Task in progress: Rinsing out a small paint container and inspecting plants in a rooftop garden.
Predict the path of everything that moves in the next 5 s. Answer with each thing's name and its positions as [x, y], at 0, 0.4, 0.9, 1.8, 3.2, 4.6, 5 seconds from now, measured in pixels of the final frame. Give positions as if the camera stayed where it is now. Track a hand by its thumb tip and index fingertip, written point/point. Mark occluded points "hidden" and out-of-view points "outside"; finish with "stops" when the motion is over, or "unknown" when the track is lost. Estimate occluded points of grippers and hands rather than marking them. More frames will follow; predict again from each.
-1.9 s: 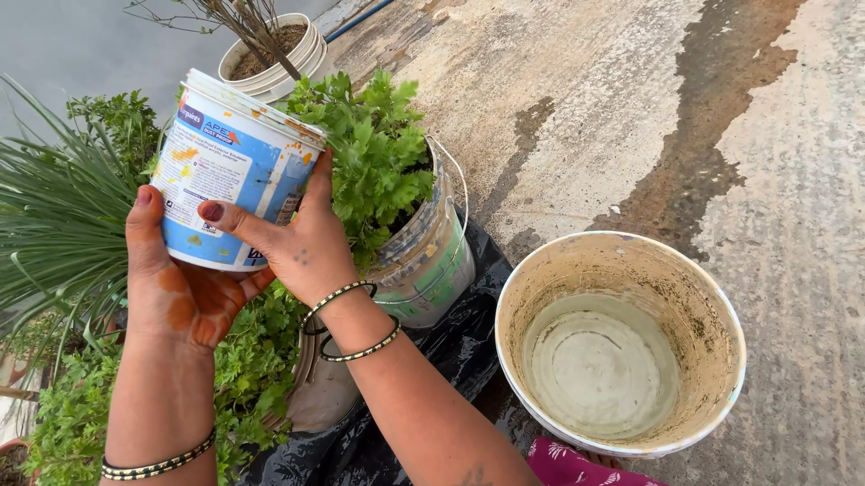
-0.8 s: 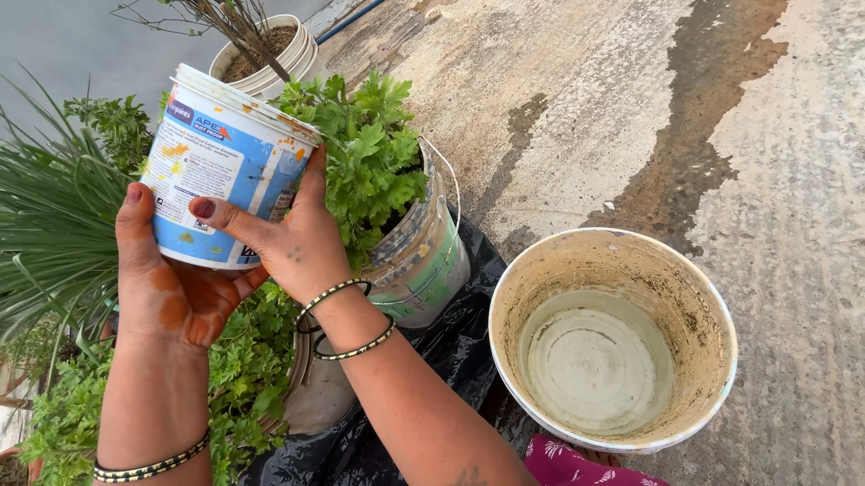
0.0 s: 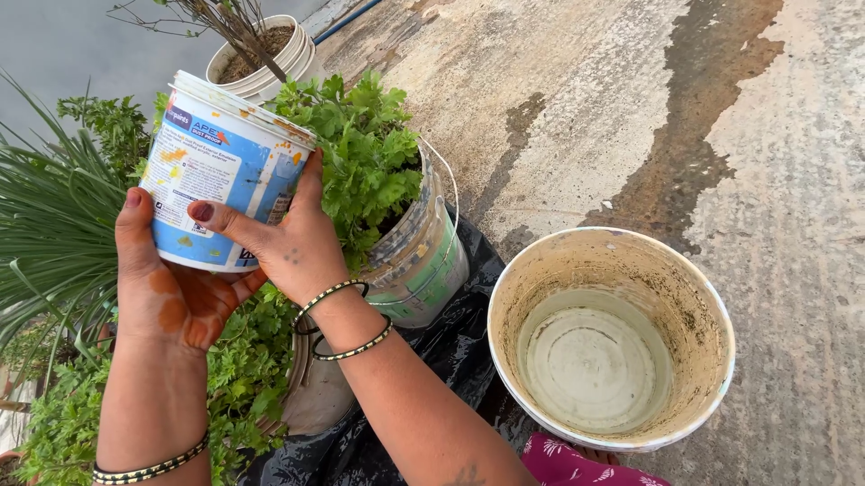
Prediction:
right hand: [189, 209]/[283, 141] [187, 210]/[282, 141] [191, 210]/[287, 140] [188, 210]/[282, 141] [189, 208]/[279, 144] [186, 210]/[279, 145] [188, 213]/[261, 153]

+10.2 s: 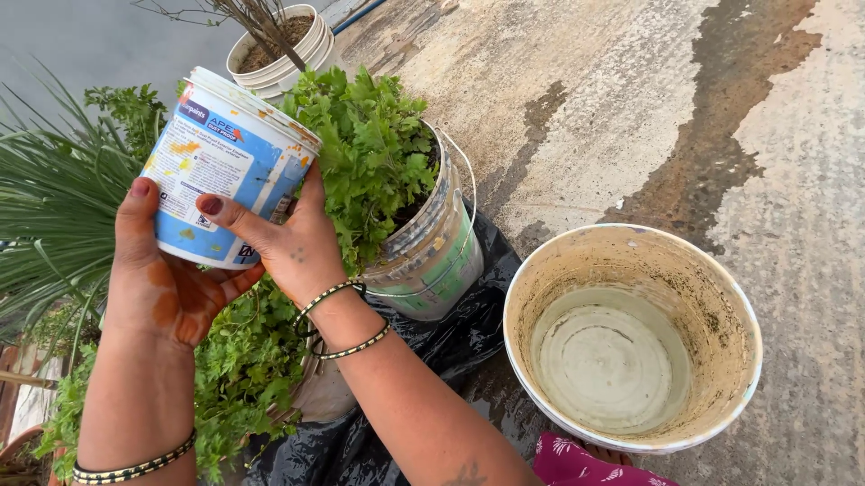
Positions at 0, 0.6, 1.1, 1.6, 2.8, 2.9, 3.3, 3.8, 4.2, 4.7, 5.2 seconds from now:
small blue and white paint container: [230, 169] [232, 167] [231, 161] [224, 160] [625, 288] [629, 315] [650, 316] [606, 302] [552, 284] [304, 328] [228, 242]
left hand: [135, 180]/[206, 174] [141, 178]/[212, 173] [140, 170]/[208, 167] [139, 171]/[176, 183] [568, 325]/[535, 268] [563, 325]/[552, 279] [559, 320]/[568, 293] [564, 324]/[573, 294] [527, 356]/[487, 290] [248, 389]/[332, 307] [182, 286]/[239, 239]
right hand: [199, 203]/[267, 150] [205, 199]/[273, 150] [208, 194]/[272, 143] [215, 195]/[275, 142] [650, 336]/[668, 294] [644, 351]/[642, 307] [608, 346]/[602, 324] [584, 334]/[577, 311] [571, 319]/[593, 287] [288, 385]/[325, 312] [231, 328]/[269, 190]

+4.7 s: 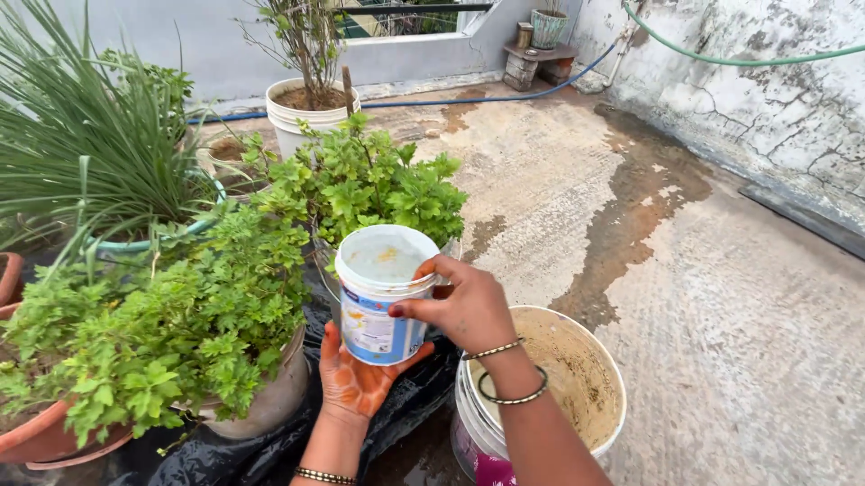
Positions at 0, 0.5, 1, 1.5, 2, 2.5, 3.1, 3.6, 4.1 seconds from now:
small blue and white paint container: [387, 293] [330, 223] [332, 215] [331, 223] stops
left hand: [324, 323]/[379, 295] [284, 238]/[315, 226] [284, 218]/[324, 218] [288, 226]/[323, 225] stops
right hand: [393, 314]/[415, 284] [313, 280]/[383, 204] [319, 256]/[400, 198] [320, 264]/[395, 207] [320, 268]/[397, 212] stops

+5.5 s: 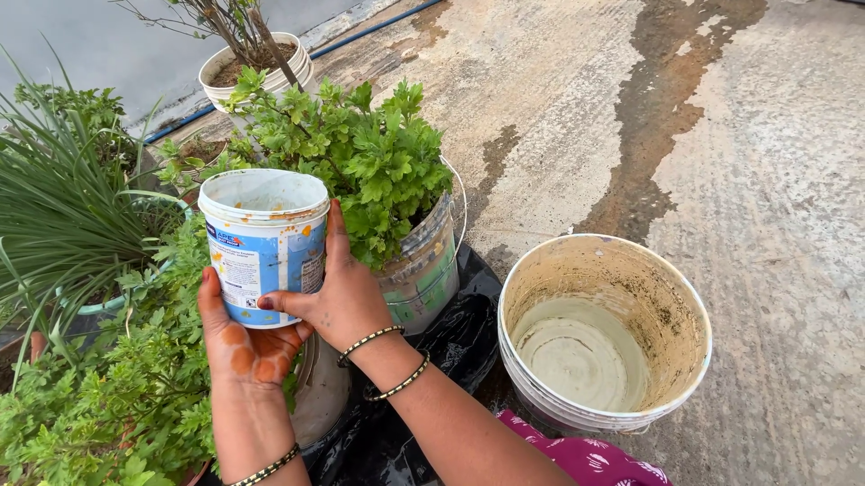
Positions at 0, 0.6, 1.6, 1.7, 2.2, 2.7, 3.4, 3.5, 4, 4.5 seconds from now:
small blue and white paint container: [265, 247] [267, 247] [263, 254] [262, 248] [266, 244] [260, 246] [156, 326] [119, 357] [88, 399] [65, 409]
left hand: [203, 269]/[263, 245] [205, 270]/[264, 245] [207, 288]/[265, 254] [204, 281]/[262, 251] [213, 272]/[260, 246] [205, 275]/[253, 247] [71, 390]/[155, 326] [19, 437]/[114, 361] outside/[82, 405] outside/[74, 407]
right hand: [260, 308]/[345, 199] [261, 307]/[350, 201] [249, 280]/[342, 176] [242, 277]/[345, 173] [248, 270]/[348, 172] [239, 263]/[331, 173] [221, 268]/[213, 236] [211, 262]/[190, 259] [152, 302]/[144, 298] [106, 372]/[115, 303]

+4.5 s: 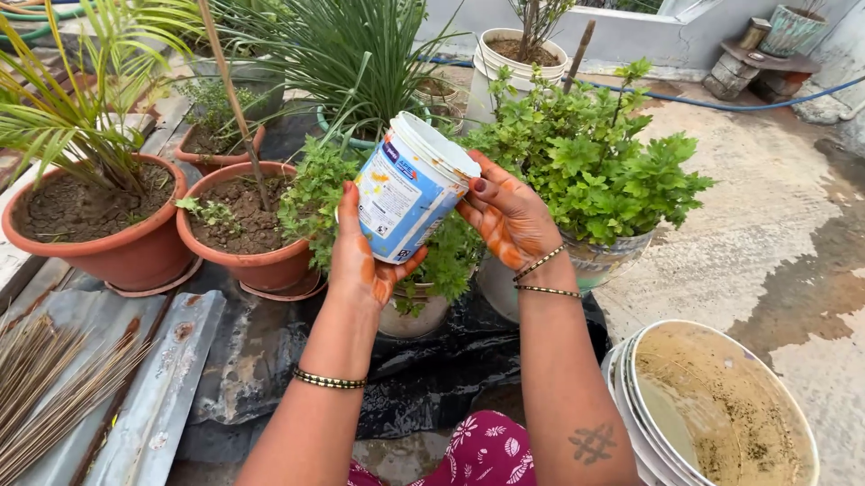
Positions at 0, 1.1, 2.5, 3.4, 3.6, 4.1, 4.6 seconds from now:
small blue and white paint container: [409, 188] [416, 197] [408, 181] [423, 174] stops
left hand: [346, 186]/[389, 192] [359, 192]/[393, 198] [349, 180]/[388, 185] [367, 177]/[397, 178] [369, 177]/[398, 179] [377, 174]/[397, 180] [379, 174]/[394, 180]
right hand: [478, 182]/[466, 152] [481, 195]/[470, 176] [469, 175]/[458, 159] [483, 169]/[468, 153] [485, 166]/[468, 149] stops

